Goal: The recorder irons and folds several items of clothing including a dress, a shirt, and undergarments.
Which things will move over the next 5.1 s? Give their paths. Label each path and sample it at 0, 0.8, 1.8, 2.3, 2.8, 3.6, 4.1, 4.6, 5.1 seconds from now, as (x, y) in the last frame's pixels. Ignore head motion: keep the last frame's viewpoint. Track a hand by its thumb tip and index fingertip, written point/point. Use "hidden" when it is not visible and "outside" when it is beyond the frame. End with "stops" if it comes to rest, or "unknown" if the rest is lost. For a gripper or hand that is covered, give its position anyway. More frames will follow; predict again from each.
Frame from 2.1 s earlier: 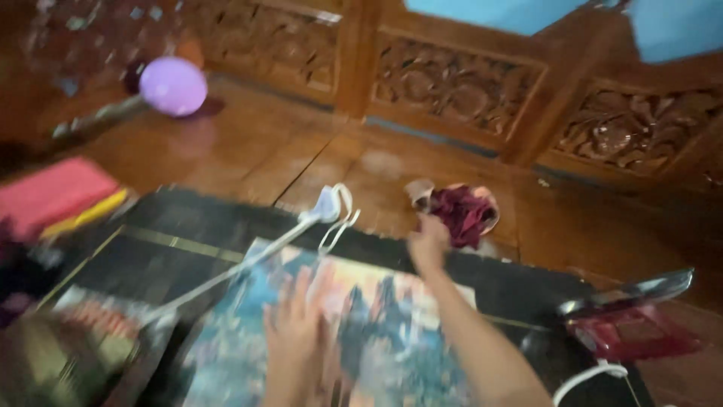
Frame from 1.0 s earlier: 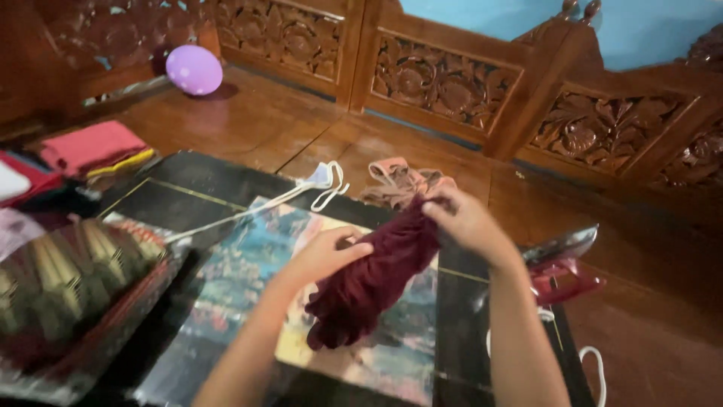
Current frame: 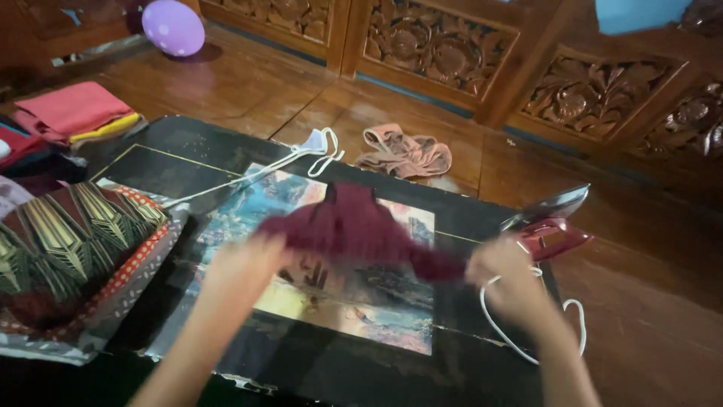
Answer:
maroon underwear: (356, 232) (396, 184) (346, 267) (346, 267) (346, 267) (346, 267) (361, 266) (354, 267) (350, 231)
red clothes iron: (547, 228) (547, 228) (515, 235) (367, 273) (383, 246) (486, 219) (505, 241) stops
left hand: (280, 263)/(272, 253) (291, 186)/(298, 171) (356, 290)/(345, 263) (334, 288)/(311, 255) (338, 291)/(308, 255) (320, 293)/(315, 278) (283, 319)/(287, 300) (265, 278)/(265, 267) (338, 258)/(335, 217)
right hand: (474, 278)/(475, 275) (516, 219)/(509, 220) (517, 224)/(535, 215) (351, 261)/(366, 239) (374, 231)/(390, 209) (500, 206)/(514, 208) (517, 268)/(551, 265) (445, 289)/(448, 285) (366, 266)/(367, 226)

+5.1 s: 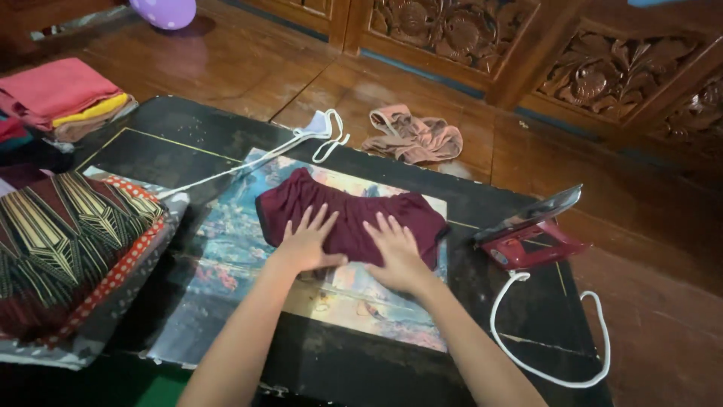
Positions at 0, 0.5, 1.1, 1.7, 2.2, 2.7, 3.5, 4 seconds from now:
maroon underwear: (352, 224) (329, 243) (130, 221) outside stops
light brown underwear: (415, 137) (415, 137) (415, 137) (415, 137) (409, 135) (386, 141) (308, 334) (309, 359)
left hand: (340, 251)/(337, 209) (339, 257)/(316, 232) (41, 240)/(70, 216) outside (315, 234)/(301, 201) (372, 180)/(379, 151) (332, 194)/(335, 201) (270, 339)/(261, 328)
right hand: (369, 260)/(370, 218) (372, 224)/(355, 219) (187, 243)/(179, 198) (325, 188)/(323, 168) (379, 156)/(396, 153) (375, 174)/(369, 181) (367, 272)/(375, 234) (332, 266)/(340, 251)

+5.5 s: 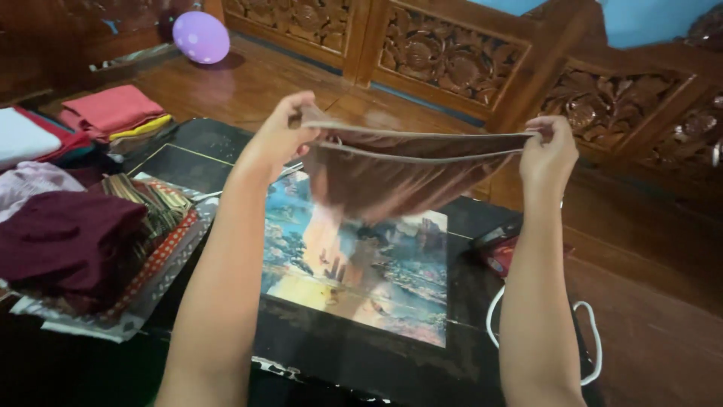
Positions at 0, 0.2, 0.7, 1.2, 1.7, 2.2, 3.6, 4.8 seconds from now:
light brown underwear: (401, 170) (399, 168) (377, 254) (370, 249) (370, 249) (370, 249) (370, 249) (386, 265)
red clothes iron: (503, 249) (503, 249) (503, 249) (458, 230) (408, 247) (404, 249) (503, 216) (533, 232)
left hand: (313, 130)/(310, 102) (307, 162)/(309, 140) (293, 299)/(299, 275) (379, 270)/(371, 242) (369, 263)/(352, 233) (357, 265)/(340, 234) (318, 299)/(310, 259) (323, 207)/(320, 201)
right hand: (534, 139)/(532, 128) (520, 191)/(514, 180) (517, 286)/(529, 286) (453, 211)/(472, 203) (392, 226)/(402, 208) (387, 236)/(390, 210) (524, 207)/(532, 209) (474, 239)/(471, 234)

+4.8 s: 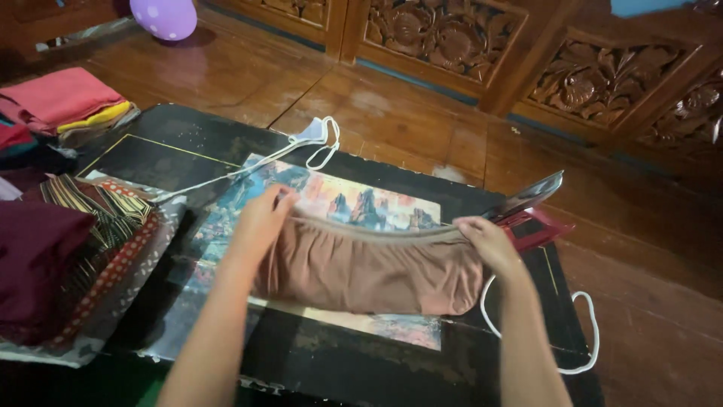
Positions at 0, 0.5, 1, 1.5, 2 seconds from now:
light brown underwear: (367, 266) (364, 265) (337, 272) (68, 206) outside
left hand: (294, 206)/(292, 199) (348, 288)/(355, 263) (356, 293)/(335, 262) (29, 218)/(31, 196) outside
right hand: (462, 231)/(459, 225) (390, 307)/(394, 261) (386, 246)/(355, 239) (140, 185)/(122, 158) outside

